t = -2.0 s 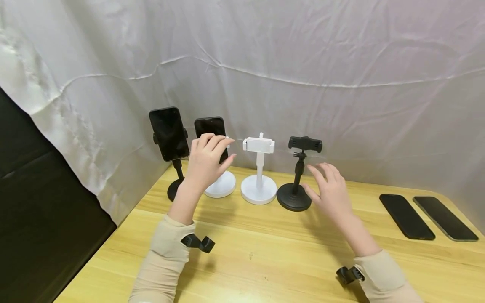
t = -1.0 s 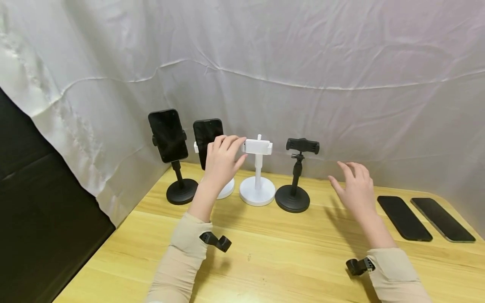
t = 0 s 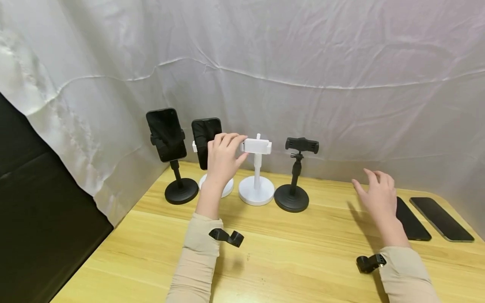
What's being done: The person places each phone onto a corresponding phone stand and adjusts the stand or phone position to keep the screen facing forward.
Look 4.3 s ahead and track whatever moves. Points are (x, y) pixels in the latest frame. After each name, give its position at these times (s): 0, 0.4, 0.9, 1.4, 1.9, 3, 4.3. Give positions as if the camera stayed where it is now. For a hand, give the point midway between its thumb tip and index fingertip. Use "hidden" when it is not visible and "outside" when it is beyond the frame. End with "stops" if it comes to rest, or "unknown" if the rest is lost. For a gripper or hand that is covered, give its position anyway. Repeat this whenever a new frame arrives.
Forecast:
black smartphone: (408, 219) (408, 219) (408, 219) (404, 217) (403, 216) (400, 217) (394, 207)
right hand: (361, 174) (375, 179) (380, 188) (380, 192) (384, 194) (388, 195) (386, 183)

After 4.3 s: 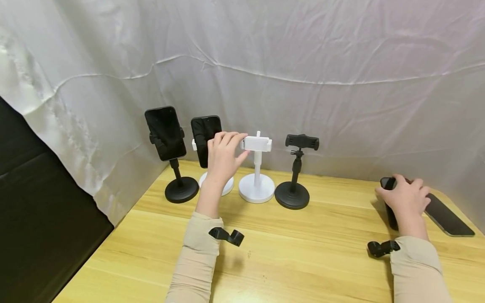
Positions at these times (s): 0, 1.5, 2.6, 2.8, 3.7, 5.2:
black smartphone: (396, 203) (397, 184) (391, 172) (387, 171) (378, 167) (352, 170)
right hand: (387, 180) (388, 159) (384, 147) (381, 147) (372, 144) (343, 148)

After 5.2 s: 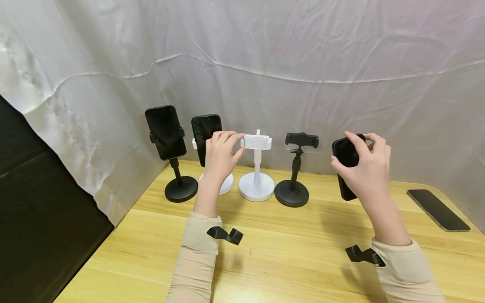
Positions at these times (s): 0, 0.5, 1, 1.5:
black smartphone: (352, 167) (340, 170) (333, 173) (325, 174)
right hand: (342, 146) (329, 151) (321, 155) (313, 158)

